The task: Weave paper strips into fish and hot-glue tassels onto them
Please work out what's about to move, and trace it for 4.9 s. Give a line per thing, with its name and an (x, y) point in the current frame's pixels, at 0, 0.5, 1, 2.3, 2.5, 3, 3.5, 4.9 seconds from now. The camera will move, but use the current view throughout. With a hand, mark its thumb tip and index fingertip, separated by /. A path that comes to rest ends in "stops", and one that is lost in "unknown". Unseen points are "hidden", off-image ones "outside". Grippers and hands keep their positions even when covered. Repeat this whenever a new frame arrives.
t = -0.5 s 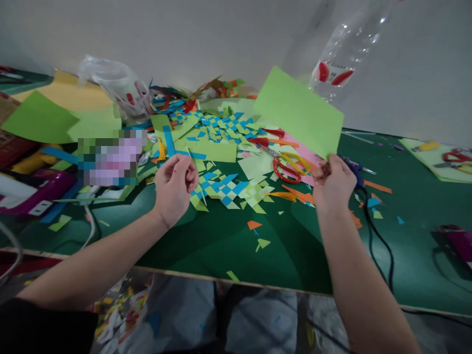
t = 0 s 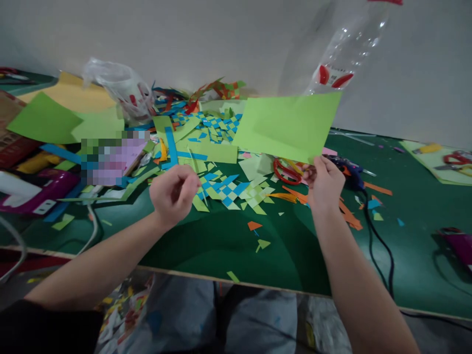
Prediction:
blue and green woven paper piece: hidden hidden (181, 187) (181, 187) (181, 187) (181, 187) (186, 187) (195, 176)
left hand: (196, 177)/(196, 190) (195, 194)/(187, 200) (120, 146)/(121, 153) (167, 155)/(166, 157) (166, 162)/(161, 165) (186, 197)/(185, 184) (187, 192)/(187, 187) (185, 176)/(187, 176)
right hand: (313, 157)/(312, 158) (318, 156)/(317, 158) (315, 158)/(315, 159) (313, 159)/(314, 160) (315, 159)/(314, 158) (314, 158)/(312, 158) (315, 157)/(313, 157) (325, 156)/(325, 156)

